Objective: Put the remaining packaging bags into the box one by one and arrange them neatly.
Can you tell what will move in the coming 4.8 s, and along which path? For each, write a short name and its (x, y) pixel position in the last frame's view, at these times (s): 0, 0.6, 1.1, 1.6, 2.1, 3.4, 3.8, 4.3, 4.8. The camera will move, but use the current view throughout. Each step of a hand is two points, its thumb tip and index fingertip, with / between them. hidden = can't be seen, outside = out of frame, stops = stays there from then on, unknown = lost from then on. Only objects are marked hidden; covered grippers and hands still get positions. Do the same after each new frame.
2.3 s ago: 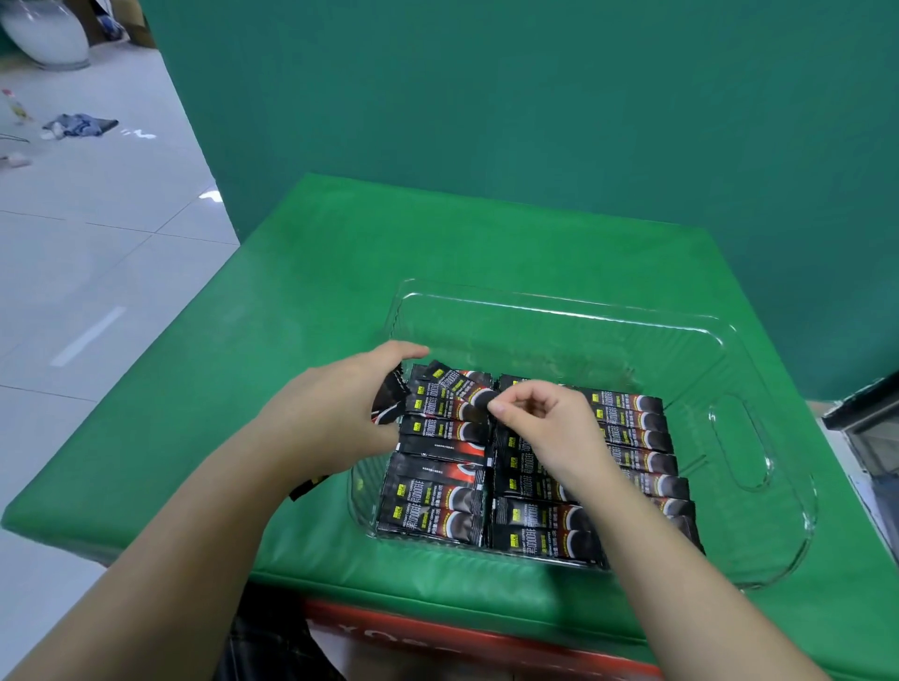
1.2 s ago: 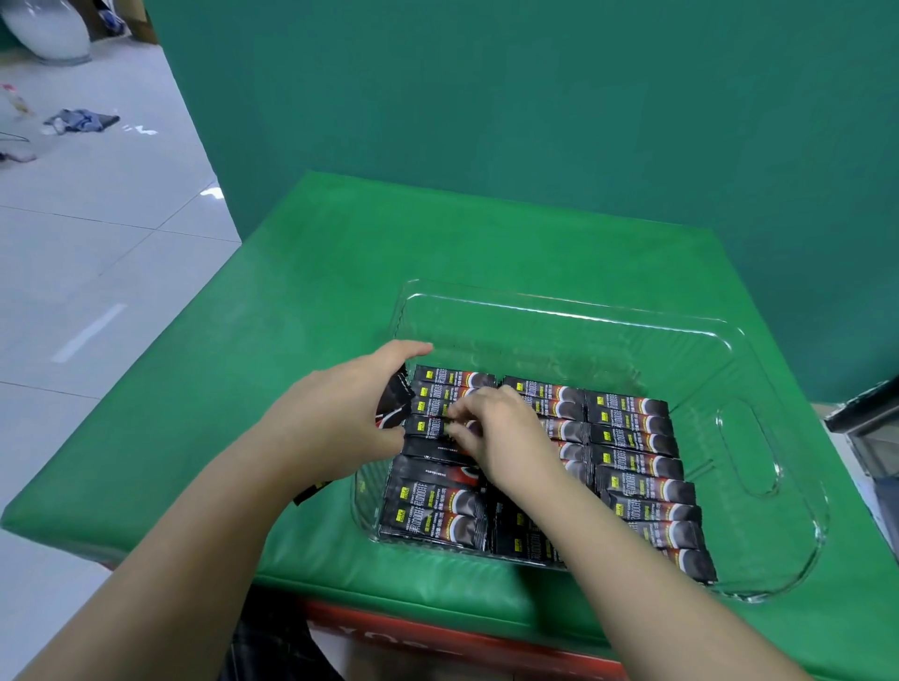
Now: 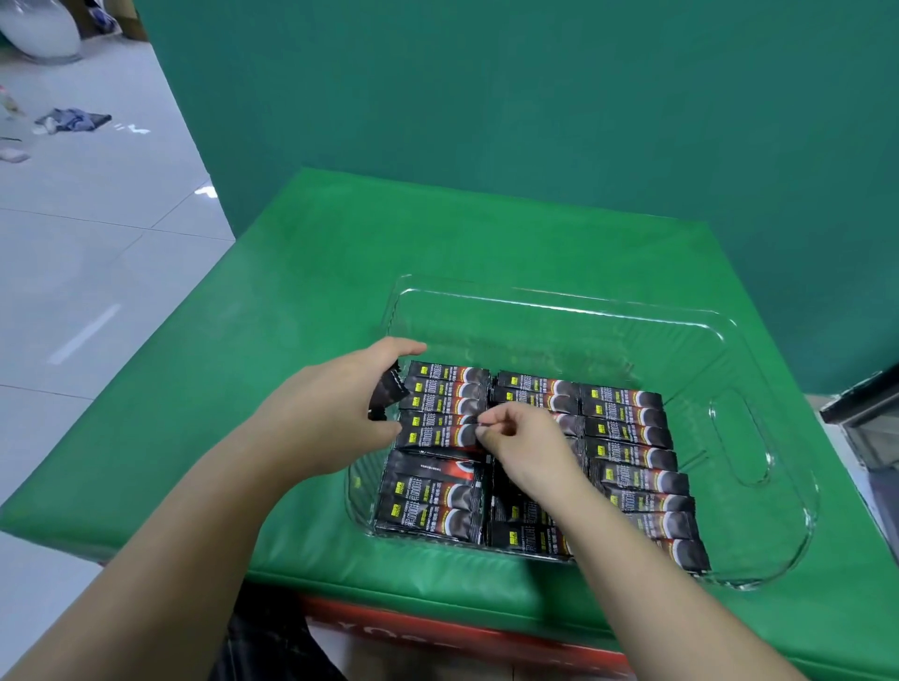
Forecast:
bunch of black coffee sachets: (385, 393) (383, 393) (382, 400) (380, 402) (382, 400) (380, 397) (381, 397) (271, 388) (281, 422)
black coffee sachet: hidden (394, 383) (414, 387) (490, 322) (430, 455) hidden hidden hidden hidden
black coffee sachet: hidden hidden hidden (415, 389) (417, 387) (430, 468) (418, 464) (427, 467) (427, 467)
left hand: (402, 413)/(429, 332) (396, 415)/(429, 333) (407, 413)/(427, 332) (400, 415)/(427, 339) (402, 414)/(428, 341) (394, 410)/(432, 343) (395, 411)/(431, 341) (327, 322)/(297, 258) (296, 426)/(245, 394)
right hand: (474, 424)/(475, 422) (376, 395)/(391, 396) (433, 372)/(424, 353) (524, 329)/(532, 331) (466, 437)/(462, 442) (445, 472)/(451, 468) (421, 487)/(426, 455) (419, 399)/(412, 410) (446, 423)/(435, 436)

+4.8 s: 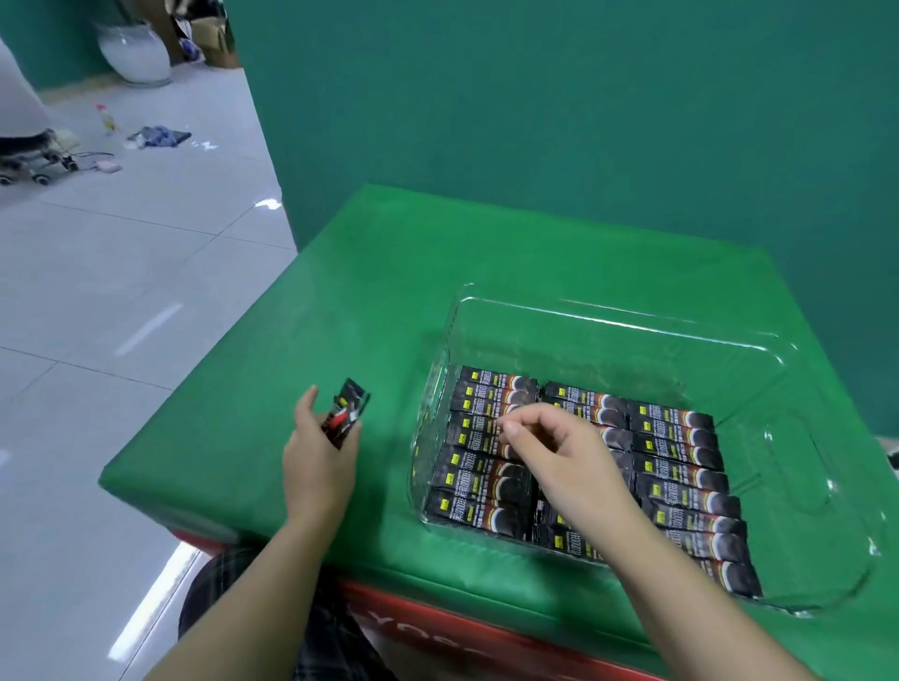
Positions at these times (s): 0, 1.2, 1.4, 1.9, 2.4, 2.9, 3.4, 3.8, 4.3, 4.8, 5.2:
bunch of black coffee sachets: (343, 414) (431, 381) (435, 368) (443, 369) (442, 368) (442, 368) (445, 375) (434, 345) (461, 350) stops
black coffee sachet: hidden (501, 365) (546, 422) (477, 507) (468, 507) (466, 509) (476, 510) stops
black coffee sachet: hidden hidden hidden hidden hidden hidden (470, 382) (469, 384) (506, 371) stops
left hand: (356, 418)/(313, 386) (452, 400)/(464, 389) (450, 385)/(465, 370) (459, 384)/(467, 381) (457, 382)/(461, 389) (457, 383)/(465, 388) (469, 388)/(464, 401) (434, 349)/(443, 356) (470, 362)/(470, 355) (471, 347)/(472, 363) (470, 353)/(471, 361)
right hand: (503, 423)/(493, 433) (551, 355)/(548, 363) (581, 414)/(588, 392) (523, 483)/(519, 493) (471, 513)/(479, 489) (477, 486)/(478, 463) (460, 379)/(478, 355) (484, 384)/(495, 398) (534, 368)/(542, 366) (529, 389)/(544, 359) (530, 387)/(538, 362)

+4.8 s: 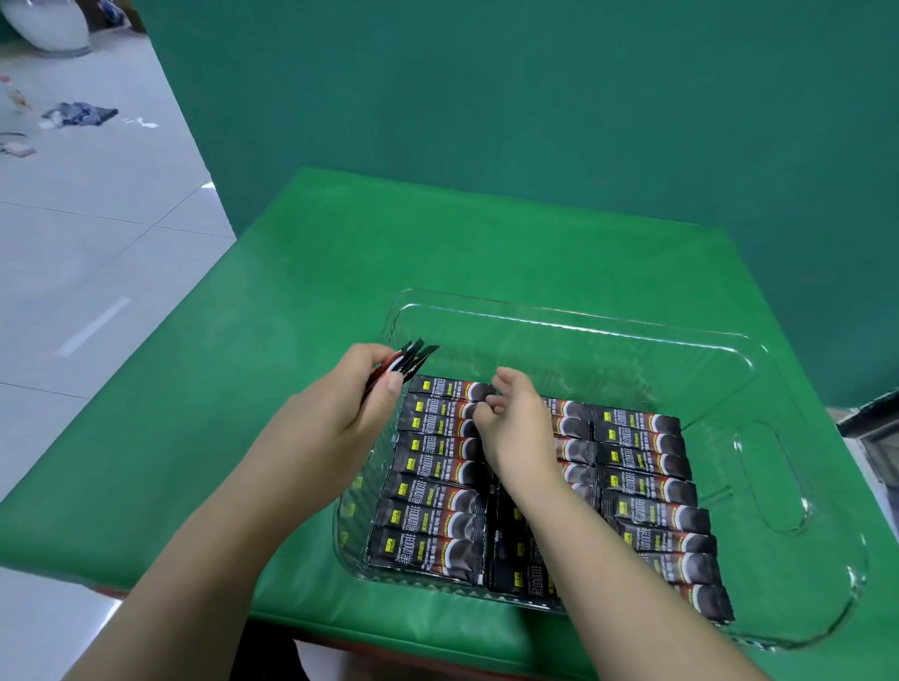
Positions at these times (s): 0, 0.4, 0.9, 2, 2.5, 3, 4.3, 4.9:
black coffee sachet: hidden hidden (414, 385) (439, 404) (439, 406) (451, 406) stops
left hand: (403, 376)/(405, 394) (404, 381)/(405, 390) (401, 385)/(402, 387) (384, 390)/(398, 398) (386, 389)/(401, 396) (385, 388)/(400, 396) (389, 388)/(402, 396) (407, 369)/(409, 396)
right hand: (485, 402)/(501, 366) (485, 401)/(494, 371) (435, 386)/(433, 373) (443, 389)/(437, 370) (456, 405)/(455, 382) (467, 435)/(459, 415) (463, 458)/(450, 443) (454, 461)/(439, 437)

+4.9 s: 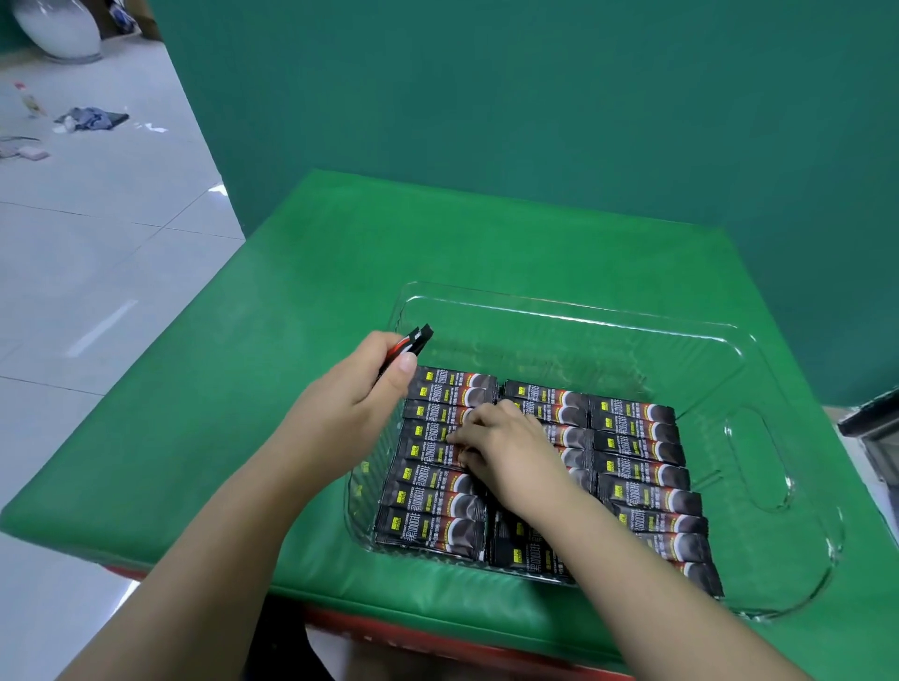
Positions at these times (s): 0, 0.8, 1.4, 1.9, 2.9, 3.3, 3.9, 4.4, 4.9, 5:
bunch of black coffee sachets: (403, 351) (410, 349) (412, 353) (412, 386) hidden hidden hidden hidden hidden hidden
black coffee sachet: hidden hidden hidden (434, 382) (574, 415) (642, 389) (604, 431) (488, 377) (491, 385) (492, 384)
black coffee sachet: hidden hidden hidden hidden (462, 335) (461, 354) (459, 350) (451, 344) stops
left hand: (413, 351)/(414, 378) (402, 351)/(416, 380) (412, 357)/(422, 367) (426, 386)/(437, 347) (456, 347)/(462, 304) (448, 356)/(466, 316) (449, 350)/(467, 317) (440, 348)/(458, 321) stops
right hand: (457, 445)/(442, 423) (448, 481)/(430, 469) (438, 480)/(431, 450) (454, 396)/(453, 373) (595, 428)/(602, 405) (649, 384)/(657, 380) (585, 437)/(589, 404) (475, 385)/(477, 351) (480, 386)/(484, 373) (483, 382)/(491, 372)

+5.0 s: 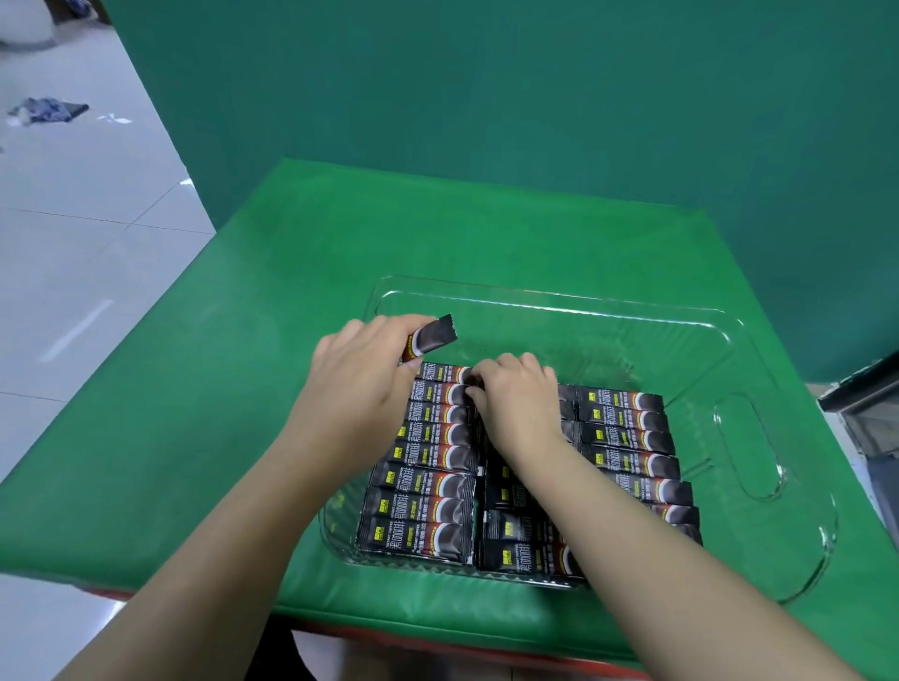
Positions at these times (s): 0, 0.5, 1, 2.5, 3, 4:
black coffee sachet: (476, 379) (477, 379) hidden hidden (531, 390) (531, 390)
black coffee sachet: (426, 340) (429, 342) (429, 361) (486, 395) (426, 472) (424, 486)
left hand: (415, 346)/(434, 312) (409, 351)/(433, 308) (421, 360)/(424, 312) (393, 350)/(406, 306) stops
right hand: (467, 377)/(475, 366) (465, 373)/(477, 368) (461, 347)/(452, 338) (524, 390)/(516, 392) (472, 448)/(462, 453) (493, 466)/(493, 445)

